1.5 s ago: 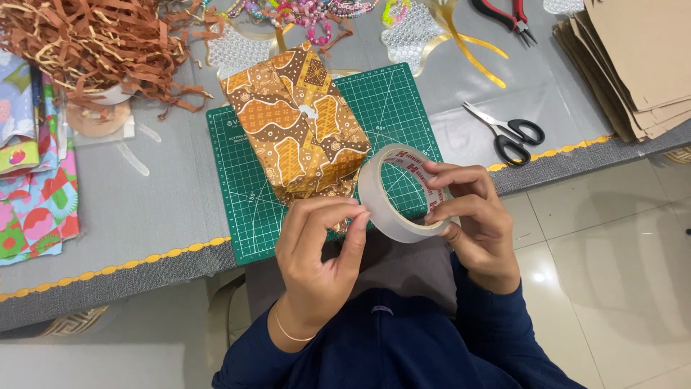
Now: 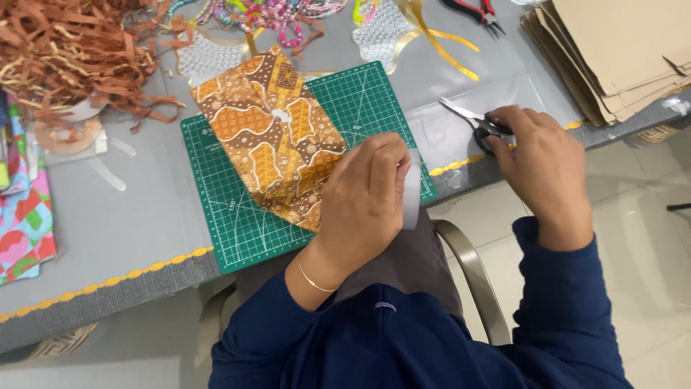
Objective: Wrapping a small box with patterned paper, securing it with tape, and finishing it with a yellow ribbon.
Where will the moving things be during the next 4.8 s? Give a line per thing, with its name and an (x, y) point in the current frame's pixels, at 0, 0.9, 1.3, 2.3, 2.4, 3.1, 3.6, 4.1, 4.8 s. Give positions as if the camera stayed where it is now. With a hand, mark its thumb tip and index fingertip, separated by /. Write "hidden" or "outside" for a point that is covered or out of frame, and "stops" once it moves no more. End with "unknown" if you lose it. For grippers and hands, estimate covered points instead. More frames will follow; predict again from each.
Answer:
roll of clear tape: (408, 190) (409, 192) (409, 194) (408, 188) (408, 189) (458, 141) (460, 123) stops
black-handled scissors: (479, 122) (464, 169) (460, 171) (483, 128) (485, 119) (445, 110) stops
small piece of clear tape: hidden hidden hidden (410, 128) (409, 130) (343, 159) (324, 212) (381, 198) (314, 210)
left hand: (402, 161)/(403, 162) (401, 160)/(403, 164) (432, 189)/(407, 166) (435, 195)/(403, 135) (436, 196)/(402, 137) (352, 214)/(325, 160) (315, 246)/(315, 213) (266, 216)/(195, 192) (301, 174)/(275, 132)
right hand: (496, 140)/(497, 121) (481, 198)/(482, 154) (483, 198)/(478, 155) (494, 155)/(504, 119) (494, 141)/(501, 118) (428, 171)/(466, 89) (355, 221)/(351, 186) (381, 197)/(389, 197) (326, 216)/(312, 210)

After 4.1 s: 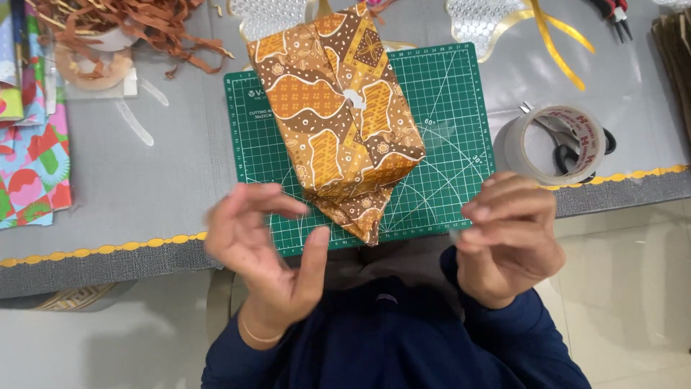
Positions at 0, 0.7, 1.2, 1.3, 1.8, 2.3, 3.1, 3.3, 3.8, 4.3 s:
box wrapped in brown and orange patterned paper: (337, 108) (336, 108) (335, 105) (335, 103) (332, 101) (330, 101) (325, 96) (326, 95) (326, 103) (333, 102)
small piece of clear tape: (458, 234) (367, 223) (354, 187) (354, 185) hidden hidden hidden hidden hidden hidden
left hand: (317, 226)/(243, 191) (355, 171)/(341, 123) (319, 206)/(358, 151) (356, 200)/(359, 150) (345, 178)/(359, 147) (343, 179)/(357, 147) (348, 181)/(341, 154) (350, 174)/(336, 165) (354, 185)/(320, 142) (309, 180)/(241, 110)
right hand: (458, 233)/(470, 236) (379, 231)/(368, 225) (370, 178)/(368, 188) (363, 178)/(362, 185) (360, 182)/(414, 140) (354, 190)/(358, 186) (350, 171)/(372, 113) (346, 160)/(337, 127) (327, 151)/(341, 96) (418, 97)/(413, 39)

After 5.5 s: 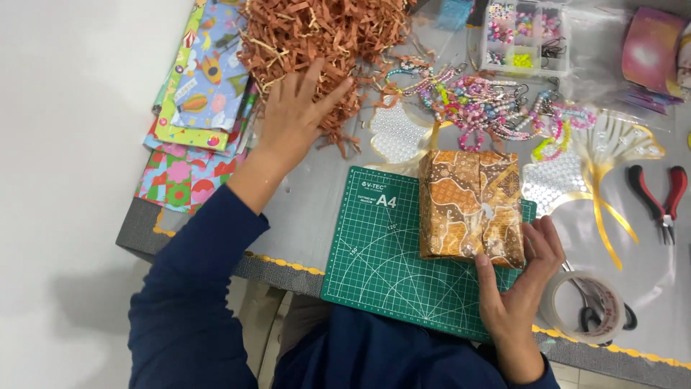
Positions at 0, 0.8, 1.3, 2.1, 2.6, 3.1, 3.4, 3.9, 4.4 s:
pile of brown shredded paper: (318, 45) (328, 20) (325, 26) (318, 46) stops
yellow ribbon: hidden hidden hidden (305, 94) (308, 84) (302, 90) (284, 118) (317, 204) (373, 275)
small translucent ribbon spool: hidden hidden hidden hidden (299, 84) (290, 87) (284, 116) (330, 204) (397, 305)
roll of white tape: (289, 113) (289, 113) (289, 113) (286, 58) hidden hidden hidden hidden hidden
left hand: (307, 105)/(349, 78) (287, 28)/(284, 23) unknown
right hand: (483, 256)/(525, 229) (481, 255)/(507, 232) (480, 256)/(509, 233) (478, 256)/(506, 235) (477, 256)/(506, 233) (480, 256)/(507, 234) (481, 255)/(509, 234) (460, 265)/(482, 258) (404, 307)/(405, 292)

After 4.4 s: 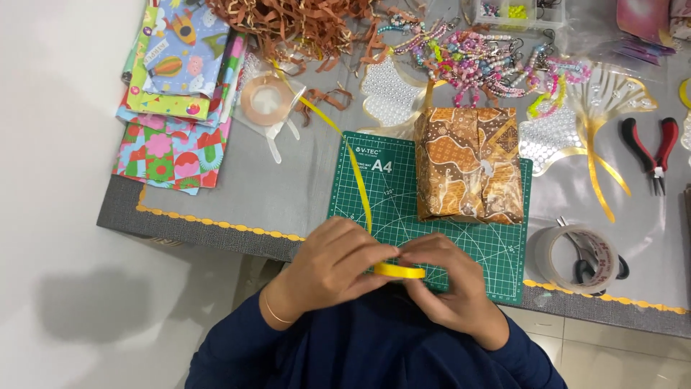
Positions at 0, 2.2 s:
yellow ribbon: (373, 243) (397, 177)
left hand: (399, 281)/(390, 253) (251, 233)/(222, 238)
right hand: (406, 272)/(407, 257) outside

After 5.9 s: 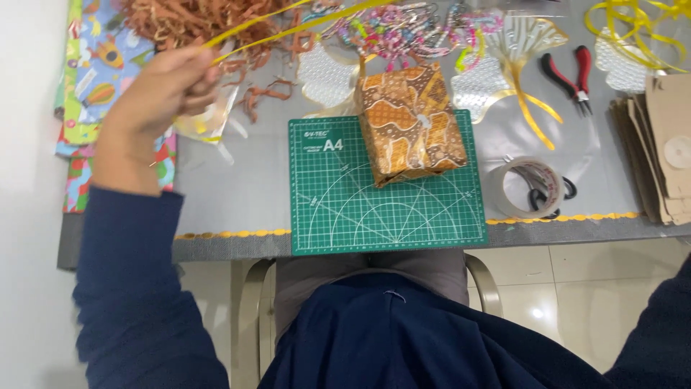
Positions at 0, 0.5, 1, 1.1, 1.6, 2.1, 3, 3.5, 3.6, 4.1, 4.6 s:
yellow ribbon: (292, 24) (379, 40) (369, 52) (372, 56) (371, 75) (377, 81) (378, 81) (429, 116) (429, 180) (396, 147) (380, 167)
left hand: (213, 54)/(203, 81) (139, 89)/(143, 121) (114, 101)/(120, 131) (118, 104)/(123, 132) (132, 115)/(127, 137) (148, 103)/(143, 133) (245, 82)/(244, 61) (360, 57)/(350, 96) (342, 74)/(337, 105) (364, 49)/(352, 71) (361, 57)/(358, 79)

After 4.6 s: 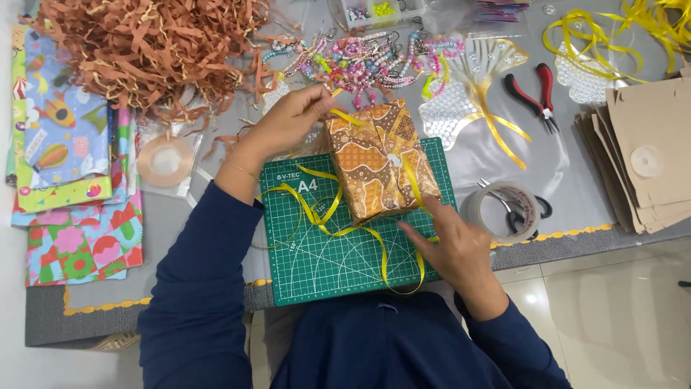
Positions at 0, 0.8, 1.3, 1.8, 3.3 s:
box wrapped in brown and orange patterned paper: (382, 161) (373, 188) (370, 162) (370, 162) (377, 109)
yellow ribbon: (362, 205) (336, 237) (380, 132) (371, 154) (377, 104)
left hand: (331, 98)/(331, 118) (315, 121)/(319, 136) (295, 101)/(297, 115) (301, 133)/(299, 133) (303, 102)/(306, 109)
right hand: (406, 222)/(424, 198) (439, 175)/(430, 172) (479, 149)/(469, 160) (455, 159)/(446, 170) (439, 137)/(427, 131)

